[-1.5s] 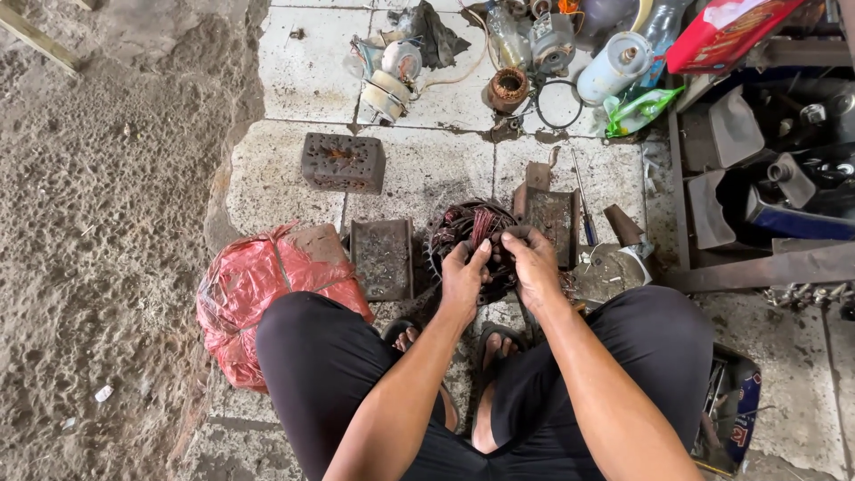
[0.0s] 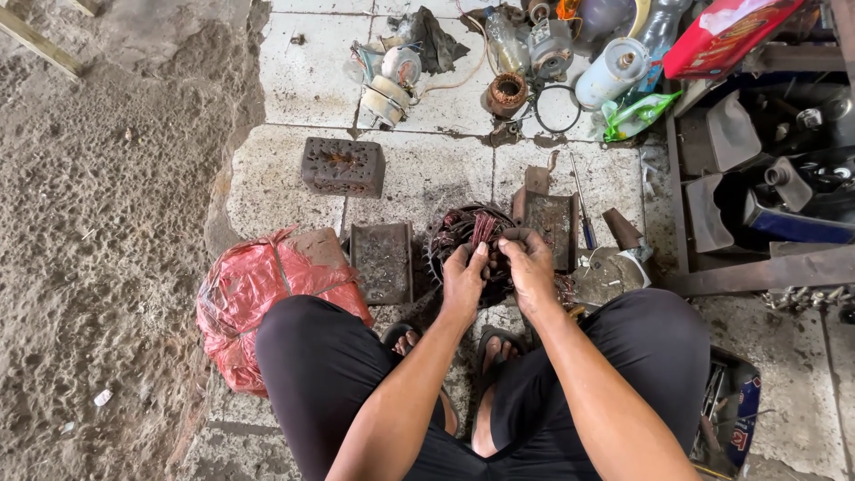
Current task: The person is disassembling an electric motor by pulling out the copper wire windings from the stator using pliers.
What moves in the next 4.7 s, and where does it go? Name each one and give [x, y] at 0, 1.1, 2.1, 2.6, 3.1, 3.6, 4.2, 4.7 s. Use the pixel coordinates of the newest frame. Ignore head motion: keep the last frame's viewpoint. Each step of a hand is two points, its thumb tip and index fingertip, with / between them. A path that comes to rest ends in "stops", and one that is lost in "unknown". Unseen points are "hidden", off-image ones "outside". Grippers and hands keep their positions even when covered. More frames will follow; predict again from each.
right hand: [504, 242]/[509, 235] [497, 236]/[501, 236] [494, 240]/[497, 236] [494, 239]/[498, 237] [494, 239]/[497, 235] [496, 238]/[497, 226] [493, 238]/[500, 218] [503, 237]/[505, 230]

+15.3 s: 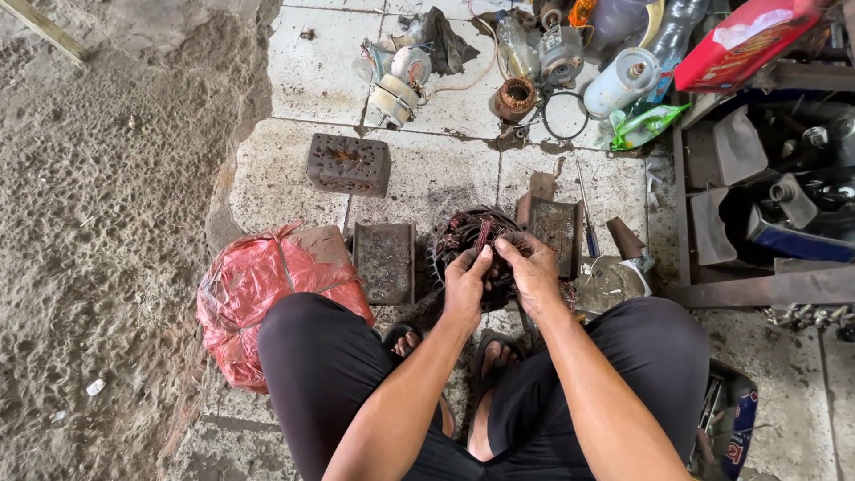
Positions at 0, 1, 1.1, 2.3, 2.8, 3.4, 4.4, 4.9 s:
right hand: [497, 241]/[503, 240] [503, 245]/[507, 235] [507, 243]/[508, 234] [498, 243]/[501, 236] [497, 242]/[506, 227] stops

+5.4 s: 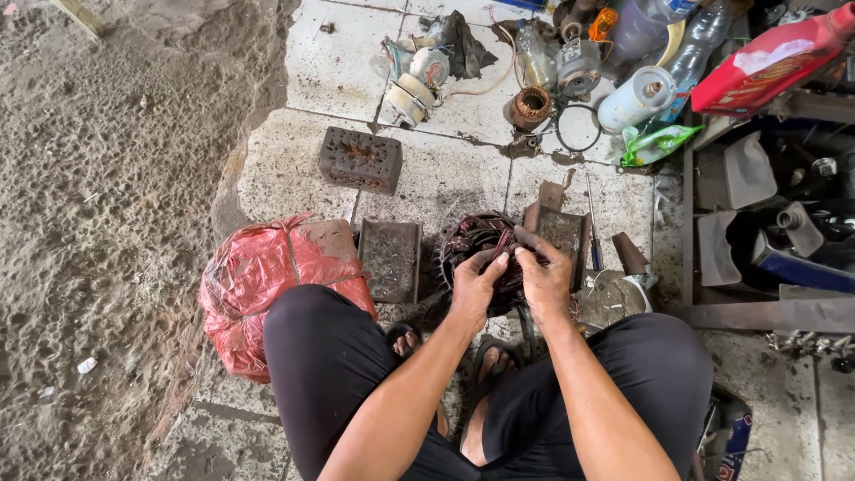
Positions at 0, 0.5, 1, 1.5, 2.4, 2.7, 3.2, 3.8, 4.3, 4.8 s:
right hand: [515, 253]/[517, 229] [517, 252]/[520, 228] [511, 245]/[517, 240] [509, 247]/[515, 229] [514, 249]/[520, 246] stops

